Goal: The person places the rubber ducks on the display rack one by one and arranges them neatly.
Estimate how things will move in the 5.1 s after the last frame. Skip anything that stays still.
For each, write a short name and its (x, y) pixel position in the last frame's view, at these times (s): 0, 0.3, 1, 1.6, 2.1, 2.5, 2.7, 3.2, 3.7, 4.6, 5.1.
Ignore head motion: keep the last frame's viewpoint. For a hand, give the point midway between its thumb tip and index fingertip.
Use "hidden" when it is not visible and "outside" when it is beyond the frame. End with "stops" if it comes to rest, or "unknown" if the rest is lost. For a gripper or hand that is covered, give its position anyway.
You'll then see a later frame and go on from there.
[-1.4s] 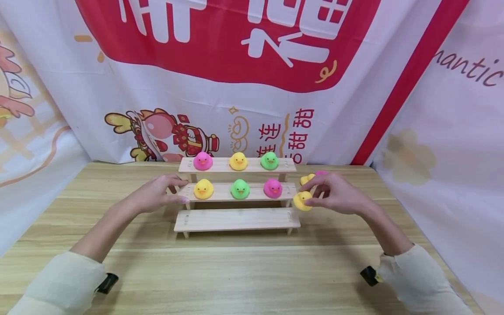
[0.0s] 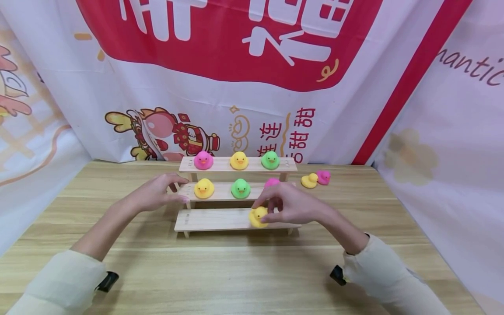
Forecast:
yellow rubber duck: (259, 218) (250, 220) (236, 223) (223, 223) (212, 220) (206, 220) stops
right hand: (254, 216) (245, 219) (231, 221) (219, 221) (206, 219) (199, 220) (197, 220) (195, 217) (195, 216) (208, 212) (231, 205)

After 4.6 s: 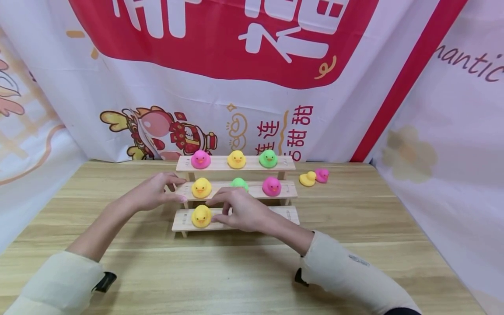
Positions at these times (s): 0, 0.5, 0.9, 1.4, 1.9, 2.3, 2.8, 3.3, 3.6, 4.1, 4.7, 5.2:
yellow rubber duck: (307, 179) (307, 179) (307, 179) (307, 179) (307, 179) (307, 179) (306, 179) (307, 181) (308, 182) (309, 185) (310, 189) (308, 200)
right hand: (205, 212) (229, 205) (248, 198) (276, 185) (301, 171) (305, 169) (305, 174) (303, 178) (304, 179) (303, 181) (307, 190) (305, 200)

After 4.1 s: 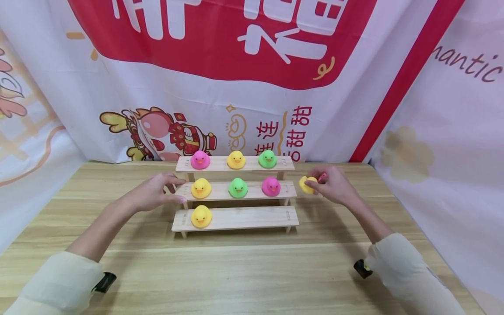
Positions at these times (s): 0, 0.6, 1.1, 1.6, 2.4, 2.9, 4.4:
yellow rubber duck: (308, 185) (309, 189) (306, 200) (292, 210) (262, 221) (247, 222) (238, 217)
right hand: (302, 181) (306, 190) (304, 200) (290, 210) (260, 221) (245, 222) (232, 217)

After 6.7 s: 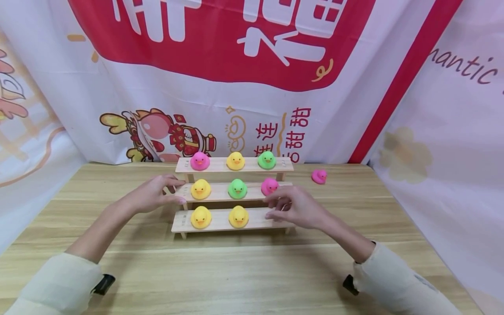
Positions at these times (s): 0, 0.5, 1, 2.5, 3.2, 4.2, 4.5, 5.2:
pink rubber duck: (319, 177) (319, 177) (319, 177) (318, 175) (318, 175) (318, 179) (316, 179) (305, 185)
right hand: (261, 210) (280, 202) (299, 195) (316, 176) (320, 174) (315, 176) (312, 176) (301, 184)

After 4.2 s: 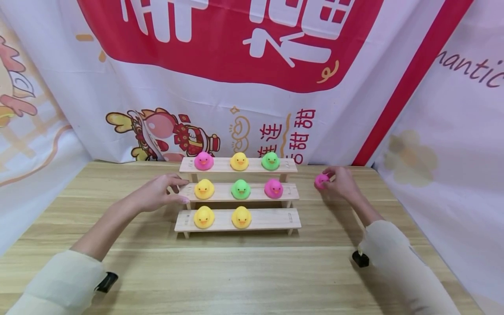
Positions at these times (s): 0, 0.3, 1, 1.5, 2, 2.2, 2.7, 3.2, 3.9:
pink rubber duck: (321, 181) (319, 180) (309, 186) (306, 194) (304, 199) (300, 204) (290, 211) (279, 217) (275, 217)
right hand: (319, 178) (316, 178) (305, 185) (301, 193) (299, 199) (296, 202) (286, 210) (275, 216) (271, 218)

